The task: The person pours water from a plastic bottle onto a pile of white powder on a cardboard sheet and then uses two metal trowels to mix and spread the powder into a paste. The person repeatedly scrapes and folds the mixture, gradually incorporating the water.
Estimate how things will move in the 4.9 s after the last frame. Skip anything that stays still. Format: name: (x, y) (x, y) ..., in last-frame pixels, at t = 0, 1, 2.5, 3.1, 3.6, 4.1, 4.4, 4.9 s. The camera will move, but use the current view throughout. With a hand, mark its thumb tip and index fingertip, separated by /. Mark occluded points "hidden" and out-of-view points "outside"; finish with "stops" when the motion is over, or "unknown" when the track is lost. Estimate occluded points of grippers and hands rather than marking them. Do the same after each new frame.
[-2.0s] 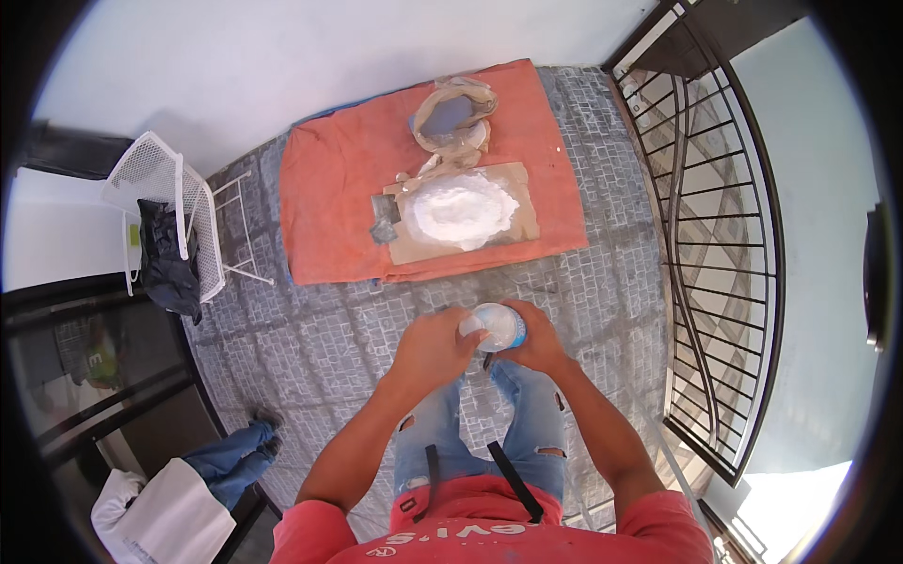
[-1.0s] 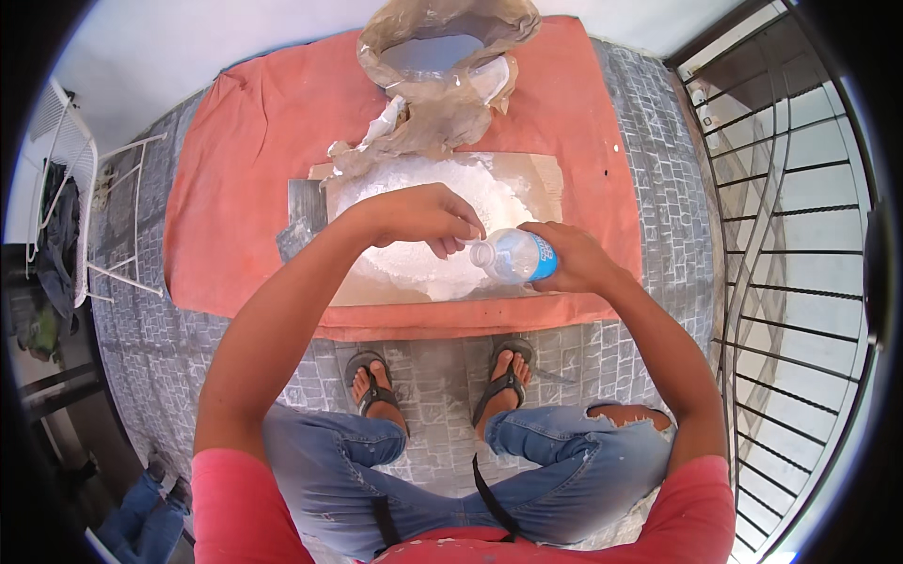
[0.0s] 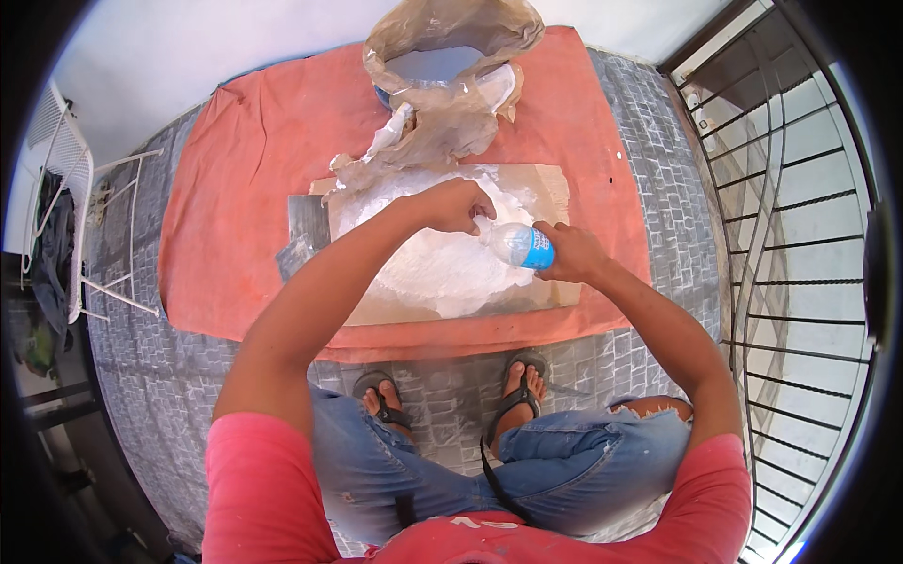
clear plastic bottle with blue label: (528, 247) (522, 243) (522, 236) (524, 232) stops
left hand: (474, 236)/(490, 217) (463, 230)/(472, 220) (466, 220)/(475, 209) (467, 213)/(474, 203) stops
right hand: (545, 276)/(536, 229) (538, 272)/(531, 226) (537, 264)/(532, 223) (540, 260)/(534, 217) stops

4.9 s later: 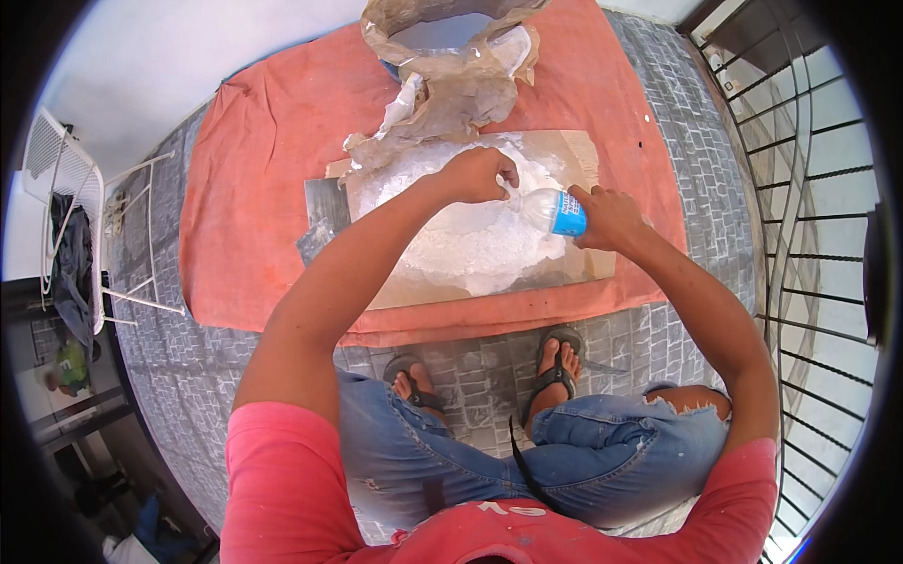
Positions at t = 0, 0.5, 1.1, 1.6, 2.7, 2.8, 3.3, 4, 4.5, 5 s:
clear plastic bottle with blue label: (567, 214) (566, 212) (567, 210) (572, 199) (574, 194) (574, 193) (576, 189) stops
left hand: (504, 198)/(510, 187) (503, 197)/(509, 186) (504, 193)/(509, 181) (504, 183)/(509, 170) (508, 181)/(513, 167) (508, 181)/(513, 167) (507, 176)/(513, 163) stops
right hand: (585, 241)/(575, 199) (585, 239)/(575, 197) (586, 237)/(574, 191) (592, 228)/(579, 179) (598, 221)/(581, 172) (598, 222)/(581, 172) (600, 218)/(584, 171) (600, 215)/(585, 168) (602, 209)/(584, 164) (603, 208)/(587, 164)

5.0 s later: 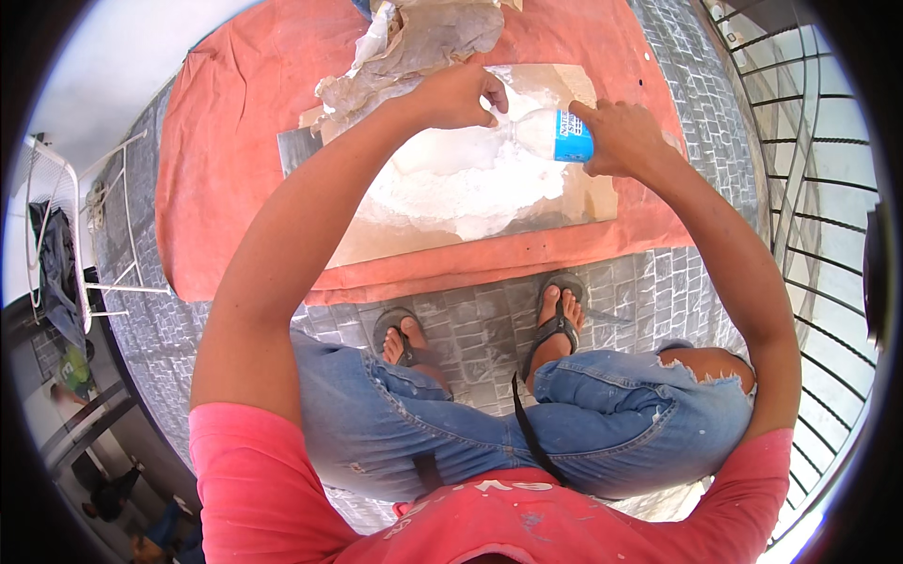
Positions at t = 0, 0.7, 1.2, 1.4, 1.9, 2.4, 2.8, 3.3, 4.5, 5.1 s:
clear plastic bottle with blue label: (570, 137) (567, 132) (556, 127) (551, 126) (540, 118) (535, 113) (528, 114) (513, 103) (503, 57) (409, 112)
left hand: (491, 125)/(497, 112) (486, 122)/(493, 108) (485, 119)/(493, 104) (480, 122)/(487, 106) (467, 119)/(477, 103) (462, 112)/(483, 95) (454, 109)/(484, 100) (445, 104)/(472, 95) (440, 69)/(437, 48) (326, 101)/(307, 55)
right hand: (599, 164)/(580, 116) (599, 157)/(577, 114) (600, 151)/(576, 105) (597, 149)/(573, 102) (587, 137)/(559, 95) (587, 138)/(559, 93) (586, 136)/(557, 91) (576, 116)/(545, 76) (554, 99)/(527, 27) (467, 96)/(403, 54)

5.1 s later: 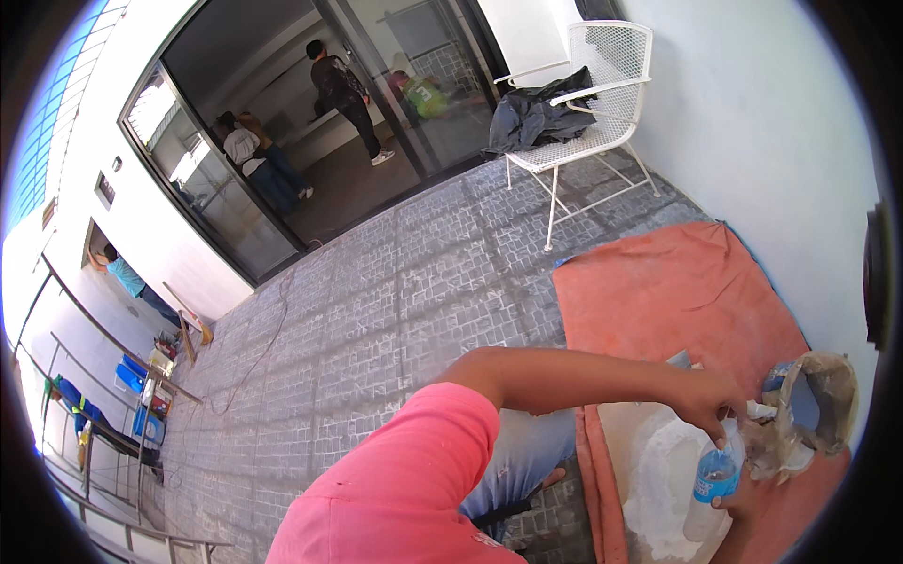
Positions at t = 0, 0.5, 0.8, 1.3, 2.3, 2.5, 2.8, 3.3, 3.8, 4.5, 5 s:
clear plastic bottle with blue label: (715, 479) (716, 498) (675, 350) (627, 300) (634, 322) stops
torn brown paper powder sack: (804, 416) (804, 416) (804, 416) (804, 416) (825, 386) (823, 387) (815, 394) (806, 404) stops
small plaster-stained metal scraper: (644, 373) (644, 373) (644, 373) (644, 373) (651, 382) (654, 382) (654, 376) (712, 394) (727, 452) (711, 455) (709, 451)
left hand: (720, 443)/(738, 423) (724, 462)/(744, 445) (655, 310)/(662, 295) (590, 325)/(589, 327) (631, 384)/(629, 371) (633, 381)/(631, 376) (640, 367)/(636, 370) (698, 378)/(699, 375) (724, 366)/(720, 346) (716, 360)/(705, 354) (717, 359)/(705, 354)
right hand: (718, 491)/(738, 445) (721, 461)/(730, 421) (723, 422)/(737, 396) (644, 416)/(651, 415) (768, 407)/(792, 384) (766, 409)/(791, 385) (745, 423)/(768, 398) (710, 406)/(723, 379) (730, 464)/(730, 458) (716, 475)/(712, 468) (715, 471)/(712, 461)

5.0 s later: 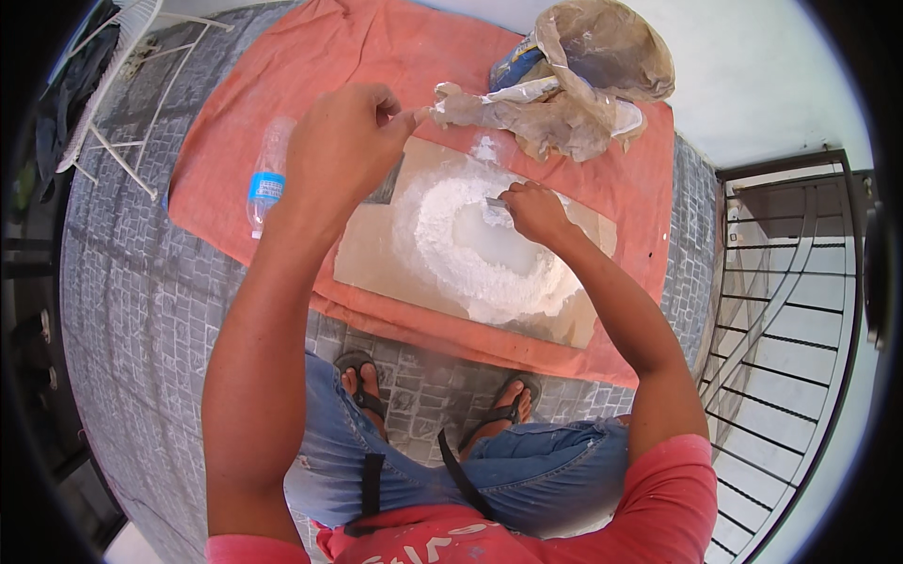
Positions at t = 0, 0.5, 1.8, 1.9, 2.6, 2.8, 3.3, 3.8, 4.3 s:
small plaster-stained metal scraper: (495, 204) (492, 208) (514, 217) (515, 217) (534, 222) (534, 225) (527, 221) (557, 243) (545, 245)
left hand: (415, 117)/(388, 125) (411, 120)/(384, 128) (419, 141)/(387, 151) (418, 141)/(387, 151) (419, 142)/(388, 149) (425, 142)/(394, 151) (426, 145)/(392, 149) stops
right hand: (520, 210)/(505, 205) (518, 214)/(503, 210) (531, 225)/(524, 220) (532, 226)/(526, 220) (549, 234)/(544, 229) (551, 235)/(546, 230) (544, 231)/(538, 227) (564, 240)/(565, 238) (552, 240)/(554, 236)

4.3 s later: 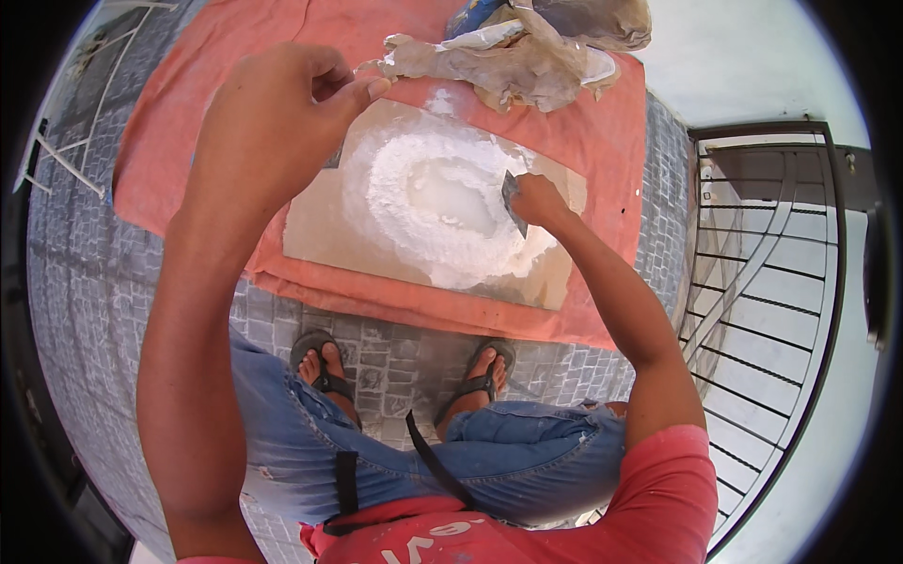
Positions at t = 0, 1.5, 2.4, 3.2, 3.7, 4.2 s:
small plaster-stained metal scraper: (512, 202) (518, 197) (496, 208) (514, 206) (525, 186) (520, 189)
left hand: (370, 88)/(332, 96) (377, 88)/(335, 93) (388, 106)/(348, 115) (380, 104)/(348, 114) (404, 123)/(389, 93) (394, 112)/(379, 74)
right hand: (520, 195)/(521, 191) (531, 197)/(521, 192) (514, 203)/(505, 207) (519, 200)/(521, 194) (514, 170)/(512, 170) (508, 179)/(501, 184)

